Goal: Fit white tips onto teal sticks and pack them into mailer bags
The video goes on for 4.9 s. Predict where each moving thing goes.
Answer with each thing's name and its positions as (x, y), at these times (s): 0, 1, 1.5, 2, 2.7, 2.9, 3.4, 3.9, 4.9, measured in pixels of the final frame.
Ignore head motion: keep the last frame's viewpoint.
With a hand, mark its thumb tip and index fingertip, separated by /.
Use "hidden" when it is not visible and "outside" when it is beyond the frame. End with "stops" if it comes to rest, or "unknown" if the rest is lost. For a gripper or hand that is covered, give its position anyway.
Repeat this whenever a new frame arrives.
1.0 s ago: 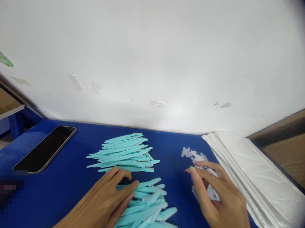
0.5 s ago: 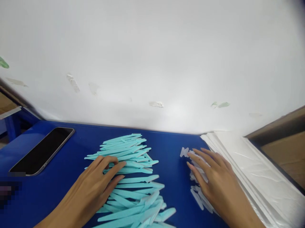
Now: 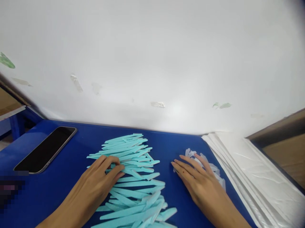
pile of capped teal sticks: (139, 206) (139, 206) (139, 206) (146, 207) (145, 207) (141, 207) stops
teal plastic stick: (125, 171) (136, 184) hidden hidden hidden hidden hidden hidden hidden
translucent white tip: (175, 168) (162, 186) hidden hidden hidden hidden hidden hidden hidden
teal plastic stick: hidden hidden hidden hidden (130, 172) (130, 171) (130, 172) (132, 173) (142, 180)
translucent white tip: hidden (188, 153) (188, 153) (188, 153) (188, 153) (188, 153) (184, 156) (173, 165) (173, 182)
left hand: (121, 171)/(124, 168) (111, 189)/(134, 186) unknown
right hand: (186, 173)/(171, 165) (174, 200)/(163, 187) unknown

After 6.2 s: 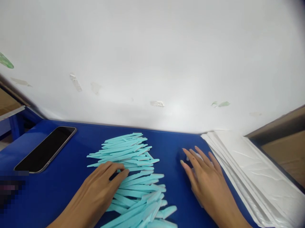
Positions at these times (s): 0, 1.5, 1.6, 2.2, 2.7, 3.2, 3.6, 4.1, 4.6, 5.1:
pile of capped teal sticks: (141, 204) (141, 204) (141, 204) (141, 204) (141, 204) (147, 205) (149, 207) (140, 205) stops
teal plastic stick: (130, 169) (132, 177) (135, 175) (137, 182) (139, 189) hidden hidden hidden hidden hidden
translucent white tip: (188, 156) (169, 179) (168, 180) (166, 184) (159, 189) hidden hidden hidden hidden hidden
left hand: (108, 180)/(130, 173) (122, 181)/(132, 172) (122, 180)/(132, 172) unknown
right hand: (184, 166)/(182, 151) (180, 185)/(170, 181) (181, 190)/(170, 182) (179, 194)/(165, 185) (175, 206)/(160, 191) (162, 196)/(154, 177) (162, 198)/(153, 183) (181, 174)/(172, 166) (200, 176)/(195, 168) (199, 174)/(194, 169)

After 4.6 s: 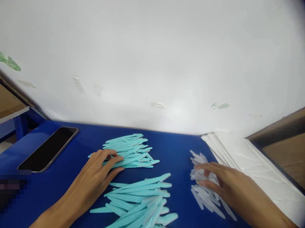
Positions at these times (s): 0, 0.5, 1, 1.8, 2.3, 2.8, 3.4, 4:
teal plastic stick: (129, 165) (128, 166) (130, 168) (134, 178) (138, 186) (141, 199) hidden hidden
translucent white tip: hidden (197, 171) (189, 173) (174, 171) (163, 185) (156, 196) hidden hidden
left hand: (120, 166)/(123, 158) (120, 168)/(122, 163) (121, 170)/(125, 168) (122, 181)/(131, 177) (119, 190)/(132, 186) (130, 210)/(142, 205) (120, 170)/(124, 166) (112, 172)/(127, 170)
right hand: (200, 178)/(196, 169) (199, 176)/(194, 171) (192, 175)/(189, 178) (189, 179)/(174, 171) (181, 200)/(163, 186) outside/(156, 199) (190, 173)/(180, 168) (192, 171)/(188, 171)

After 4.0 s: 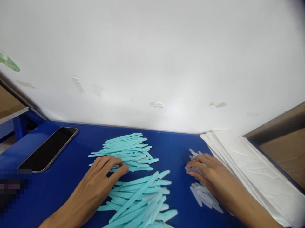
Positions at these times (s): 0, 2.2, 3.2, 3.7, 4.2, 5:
teal plastic stick: (129, 168) (142, 197) hidden hidden hidden hidden
translucent white tip: (189, 168) (153, 198) hidden hidden hidden hidden
teal plastic stick: hidden hidden (127, 173) (131, 173) (141, 179) (140, 191)
translucent white tip: hidden (187, 168) (181, 169) (175, 167) (167, 175) (159, 191)
right hand: (190, 169)/(187, 169) (160, 207)/(152, 200) (185, 167)/(182, 169) (194, 172)/(175, 166) (185, 183)/(170, 176) (173, 216)/(160, 194)

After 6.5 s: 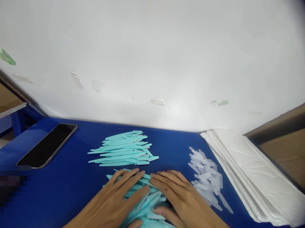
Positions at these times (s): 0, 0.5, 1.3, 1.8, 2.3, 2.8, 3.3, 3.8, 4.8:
pile of capped teal sticks: (147, 201) (147, 202) (146, 202) (146, 203) (137, 205) stops
teal plastic stick: hidden hidden hidden hidden hidden (125, 160) (126, 160) (132, 169) (143, 187)
translucent white tip: hidden hidden hidden hidden hidden (194, 163) (185, 160) (169, 174) (160, 189)
left hand: (138, 213)/(150, 186) (142, 213)/(147, 197) (141, 208)/(149, 187) (140, 209)/(148, 182) (118, 165)/(127, 158) (119, 162)/(122, 158) (119, 162)/(121, 158) (113, 172)/(127, 166) unknown
right hand: (154, 208)/(150, 181) (156, 206)/(150, 184) (154, 218)/(148, 184) (158, 210)/(151, 177) (188, 162)/(181, 156) (195, 163)/(193, 161) (192, 162)/(185, 164) (177, 179)/(167, 171) (169, 195)/(160, 186)

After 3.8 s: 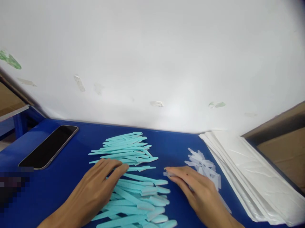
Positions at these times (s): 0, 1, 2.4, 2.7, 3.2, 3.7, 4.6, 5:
teal plastic stick: (132, 169) (143, 187) hidden hidden hidden hidden hidden hidden
translucent white tip: (169, 174) (159, 188) hidden hidden hidden hidden hidden hidden
teal plastic stick: hidden (127, 168) (134, 172) (137, 175) (141, 181) hidden hidden hidden
translucent white tip: (190, 163) (190, 163) (175, 169) (163, 177) (158, 183) hidden hidden hidden
right hand: (176, 179)/(166, 171) (169, 195)/(159, 186) (178, 170)/(175, 170) (174, 185)/(163, 179) (171, 195)/(160, 185) (165, 182)/(158, 176) (195, 157)/(196, 159) (195, 156)/(192, 153)

